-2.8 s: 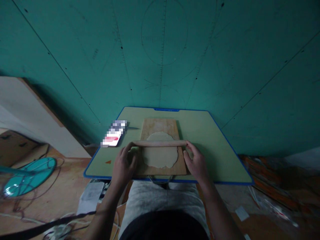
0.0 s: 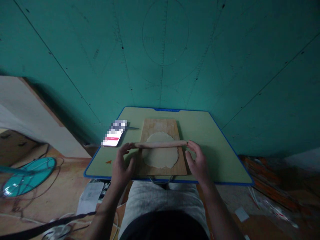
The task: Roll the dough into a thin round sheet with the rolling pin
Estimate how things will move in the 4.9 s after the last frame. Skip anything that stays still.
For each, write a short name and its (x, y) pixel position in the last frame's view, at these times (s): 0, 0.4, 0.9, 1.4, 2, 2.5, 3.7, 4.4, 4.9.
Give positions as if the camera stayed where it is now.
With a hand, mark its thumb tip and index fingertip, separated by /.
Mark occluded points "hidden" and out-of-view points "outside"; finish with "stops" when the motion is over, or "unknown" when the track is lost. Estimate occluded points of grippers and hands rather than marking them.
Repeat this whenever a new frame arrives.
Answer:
wooden rolling pin: (161, 144) (160, 144) (162, 145) (163, 147) (164, 150) (169, 157) (167, 169) (171, 173) (174, 172)
left hand: (133, 156)/(130, 145) (135, 154)/(131, 145) (138, 153)/(136, 143) (140, 153)/(136, 146) (139, 144)/(138, 143) (145, 149)/(146, 148) (143, 159)/(146, 163) (152, 173)/(153, 176) (151, 172)/(152, 176)
right hand: (186, 151)/(186, 142) (185, 151)/(184, 142) (188, 156)/(185, 144) (190, 153)/(187, 145) (184, 139)/(182, 141) (188, 140)/(185, 142) (186, 151)/(181, 159) (190, 156)/(191, 156) (201, 148)/(192, 155)

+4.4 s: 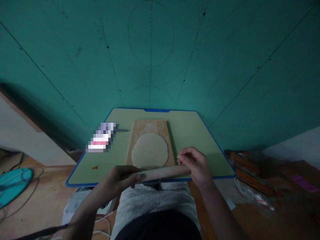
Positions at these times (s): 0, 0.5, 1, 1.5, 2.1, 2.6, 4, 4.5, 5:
wooden rolling pin: (162, 173) (164, 172) (162, 172) (162, 172) (162, 172) (162, 172) (155, 145) (155, 145) (138, 137)
left hand: (142, 175)/(144, 178) (141, 174)/(142, 178) (141, 174)/(140, 179) (140, 174)/(140, 179) (140, 174)/(140, 180) (139, 174)/(140, 179) (154, 140)/(150, 131) (153, 139)/(151, 131) (126, 152)/(125, 153)
right hand: (179, 155)/(180, 155) (188, 147)/(181, 154) (181, 152)/(183, 151) (181, 153)/(185, 151) (182, 154)/(186, 150) (183, 151)/(189, 151) (175, 139)/(172, 137) (174, 138)/(173, 136) (161, 148)/(161, 137)

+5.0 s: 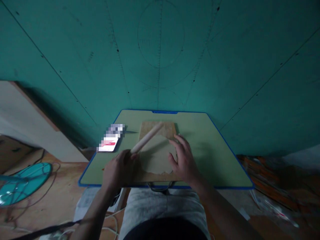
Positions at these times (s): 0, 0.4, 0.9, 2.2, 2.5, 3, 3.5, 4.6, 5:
wooden rolling pin: (146, 139) (138, 138) (141, 139) (133, 134) (130, 136) stops
left hand: (133, 155)/(132, 155) (131, 155)/(131, 159) (132, 156)/(132, 158) (125, 154)/(127, 159) stops
right hand: (169, 152)/(168, 141) (146, 164)/(152, 144) (148, 178)/(154, 153) (148, 144)/(151, 135) (138, 159)/(136, 148) (139, 169)/(141, 151) (146, 172)/(142, 162) (167, 131)/(166, 132) (159, 149)/(159, 139)

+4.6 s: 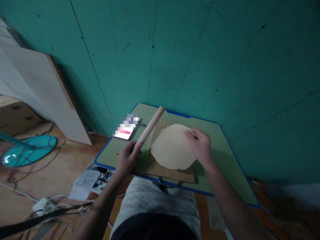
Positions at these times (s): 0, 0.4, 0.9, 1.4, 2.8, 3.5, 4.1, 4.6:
wooden rolling pin: (150, 127) (149, 129) (151, 129) (151, 130) (143, 124) (147, 127) (149, 128) (164, 138)
flat round dough sheet: (174, 147) (170, 149) (173, 154) (173, 154) (172, 154) (165, 153) (165, 153) (168, 152)
left hand: (142, 144)/(141, 150) (142, 144)/(141, 149) (142, 145)/(142, 149) (143, 146)/(142, 149) (137, 141)/(137, 149) (140, 143)/(139, 150) (141, 145)/(140, 148) (152, 151)/(151, 148)
right hand: (185, 131)/(182, 132) (171, 148)/(171, 138) (171, 160)/(172, 146) (167, 155)/(167, 144) (154, 140)/(152, 136) (163, 154)/(167, 142) (176, 160)/(177, 147) (175, 168)/(176, 152)

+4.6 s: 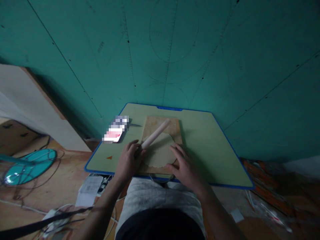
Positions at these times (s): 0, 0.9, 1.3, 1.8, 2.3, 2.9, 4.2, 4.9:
right hand: (168, 163)/(168, 147) (173, 160)/(172, 148) (172, 160)/(171, 150) (176, 159)/(170, 156) (179, 156)/(175, 158) (175, 159)/(173, 162) (184, 152)/(184, 153) (185, 148)/(184, 146)

